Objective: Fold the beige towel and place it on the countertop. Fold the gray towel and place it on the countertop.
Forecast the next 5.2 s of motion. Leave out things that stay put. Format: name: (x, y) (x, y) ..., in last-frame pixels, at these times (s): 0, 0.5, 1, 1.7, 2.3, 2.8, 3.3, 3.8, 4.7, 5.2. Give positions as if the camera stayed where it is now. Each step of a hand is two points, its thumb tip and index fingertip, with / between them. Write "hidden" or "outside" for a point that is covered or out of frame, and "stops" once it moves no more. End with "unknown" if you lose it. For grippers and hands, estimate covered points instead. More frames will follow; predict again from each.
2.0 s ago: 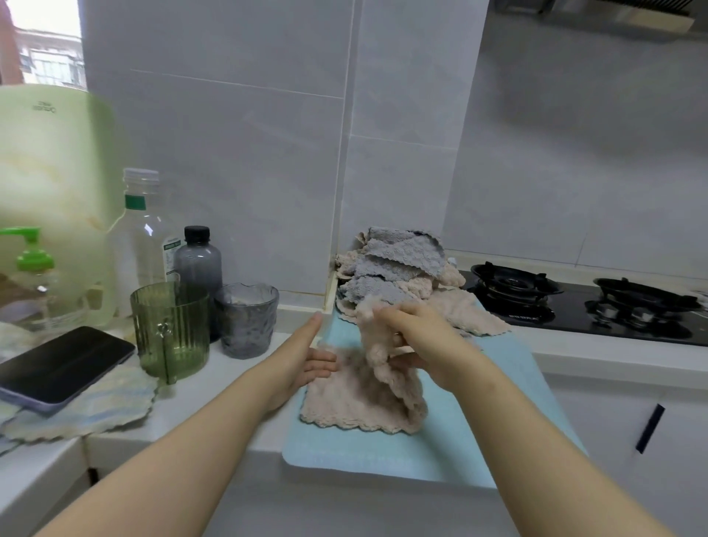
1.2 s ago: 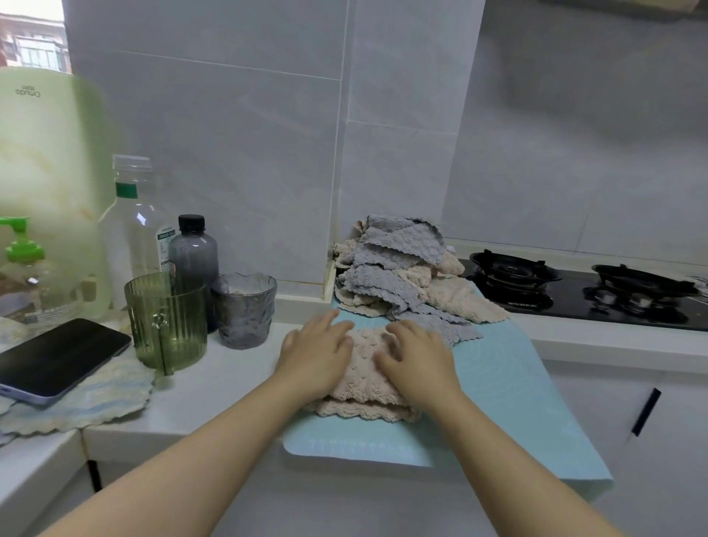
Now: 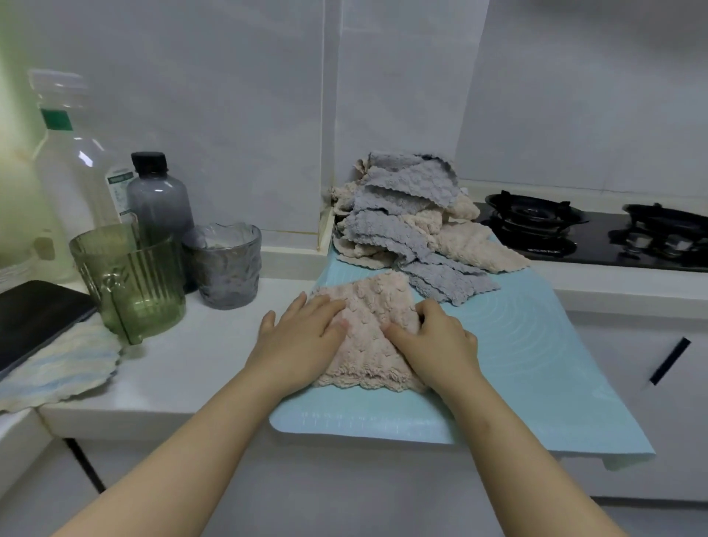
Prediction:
beige towel: (368, 334) (366, 349) (437, 334) outside outside outside outside outside outside outside
left hand: (343, 311)/(348, 291) (348, 317)/(342, 299) (413, 268)/(386, 255) outside outside outside outside outside outside outside
right hand: (384, 314)/(406, 316) (381, 324)/(398, 331) (464, 278)/(438, 285) outside outside outside outside outside outside outside

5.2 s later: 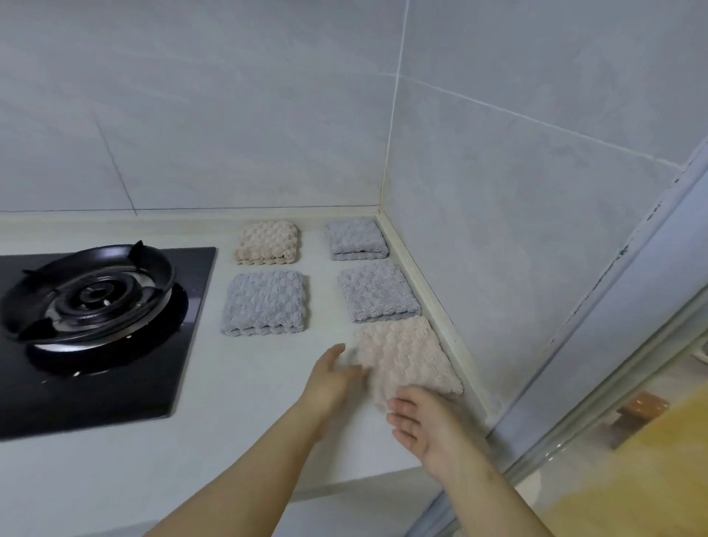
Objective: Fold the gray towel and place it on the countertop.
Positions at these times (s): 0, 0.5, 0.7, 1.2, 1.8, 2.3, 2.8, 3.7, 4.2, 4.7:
left hand: (361, 366)/(357, 347) outside outside unknown
right hand: (396, 393)/(390, 394) (67, 433)/(61, 440) outside unknown

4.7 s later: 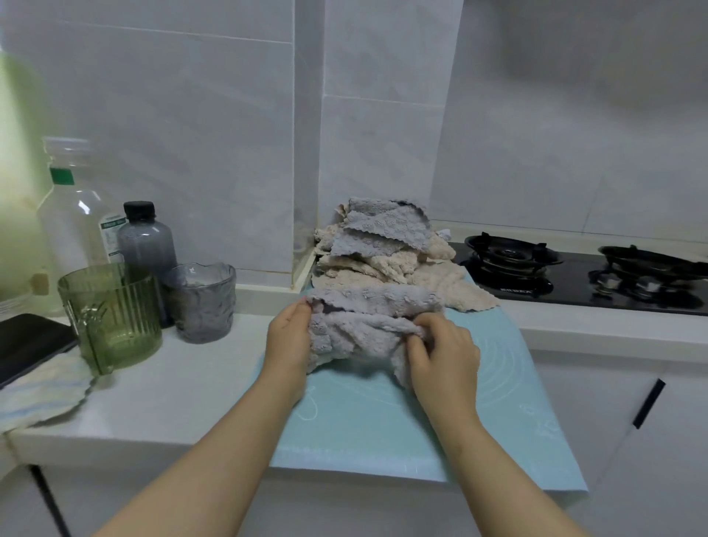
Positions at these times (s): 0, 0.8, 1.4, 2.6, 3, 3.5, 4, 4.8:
gray towel: (365, 330) (360, 352) (376, 387) (393, 390) (378, 383) (377, 390) (387, 383) (390, 376)
left hand: (306, 302)/(325, 301) (324, 332)/(326, 290) (362, 346)/(356, 296) (308, 243)/(304, 243) (306, 272)/(312, 271) (324, 291)/(335, 279) (346, 379)/(351, 373) (324, 415)/(312, 417)
right hand: (415, 333)/(408, 324) (397, 347)/(390, 337) (403, 334)/(397, 328) (506, 282)/(503, 275) (475, 312)/(461, 308) (457, 309)/(455, 307) (418, 402)/(410, 390) (411, 442)/(417, 413)

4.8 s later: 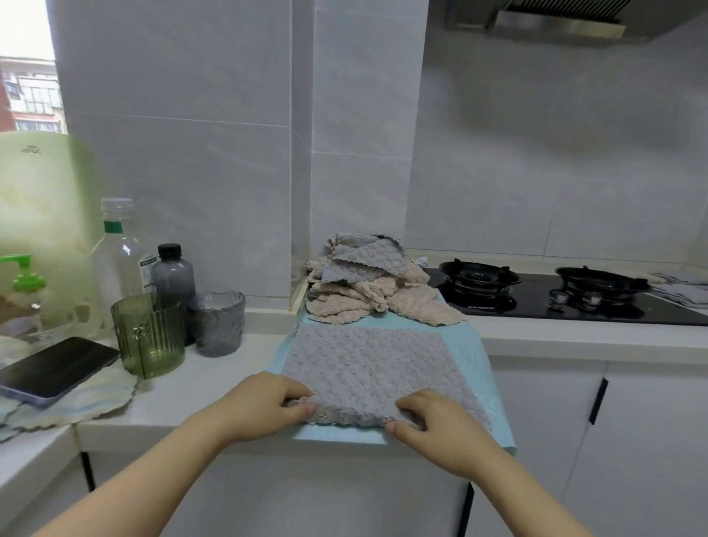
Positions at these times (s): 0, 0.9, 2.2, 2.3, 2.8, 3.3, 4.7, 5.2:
gray towel: (371, 374) (377, 369) (370, 386) (371, 386) (373, 372) (377, 364) (372, 361) (345, 355)
left hand: (320, 400)/(310, 405) (300, 370)/(303, 374) (302, 342)/(302, 333) (310, 343)/(306, 337) (307, 328)/(309, 323) (315, 338)/(319, 328) (331, 360)/(339, 345) (298, 326)/(300, 319)
right hand: (385, 417)/(391, 400) (475, 411)/(451, 410) (442, 353)/(441, 347) (441, 355)/(440, 346) (441, 336)/(444, 339) (438, 354)/(455, 339) (435, 360)/(444, 342) (368, 306)/(378, 287)

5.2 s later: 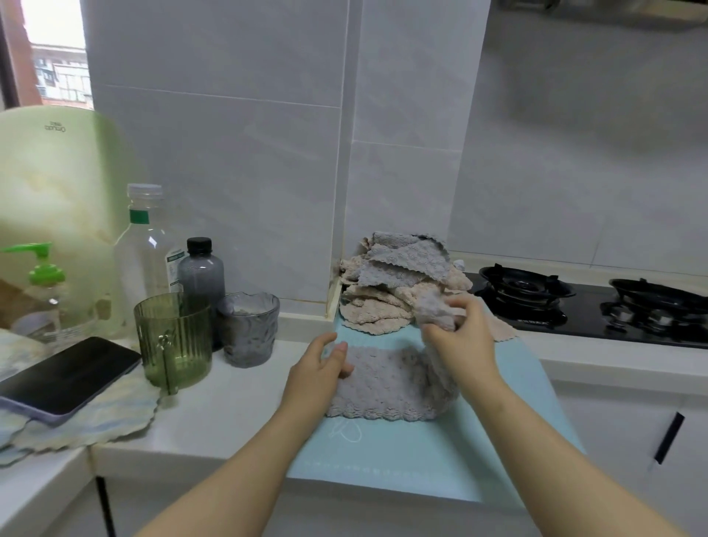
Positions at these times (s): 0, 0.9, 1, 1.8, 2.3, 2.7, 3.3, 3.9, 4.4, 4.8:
gray towel: (396, 379) (371, 375) (373, 375) (379, 377) (381, 376) (384, 366) (393, 349) (441, 338) outside outside
left hand: (342, 340)/(342, 330) (340, 378)/(340, 343) (340, 372)/(347, 335) (352, 367)/(352, 352) (354, 366)/(355, 355) (360, 372)/(353, 348) (357, 379)/(328, 360) (415, 355)/(414, 363) (665, 357)/(671, 355) outside
right hand: (425, 322)/(438, 300) (393, 371)/(386, 373) (395, 358)/(388, 358) (395, 355)/(410, 358) (393, 361)/(406, 360) (398, 362)/(411, 381) (414, 381)/(418, 381) (462, 367)/(448, 375) outside outside

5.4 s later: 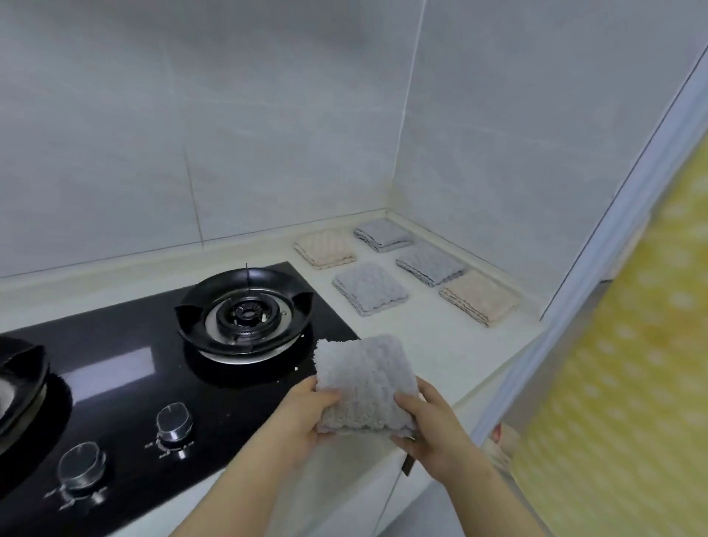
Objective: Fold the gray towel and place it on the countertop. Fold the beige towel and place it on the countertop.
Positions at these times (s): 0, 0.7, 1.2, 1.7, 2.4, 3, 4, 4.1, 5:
gray towel: (365, 384) (435, 317) (443, 315) (439, 317) (456, 325) hidden hidden hidden hidden
left hand: (342, 392)/(347, 379) (404, 328)/(396, 324) (406, 334)/(408, 321) (408, 339)/(398, 327) (283, 445)/(286, 432) unknown
right hand: (392, 395)/(392, 378) (441, 326)/(435, 319) (441, 327)/(444, 323) (437, 329)/(442, 323) (315, 421)/(312, 421) unknown

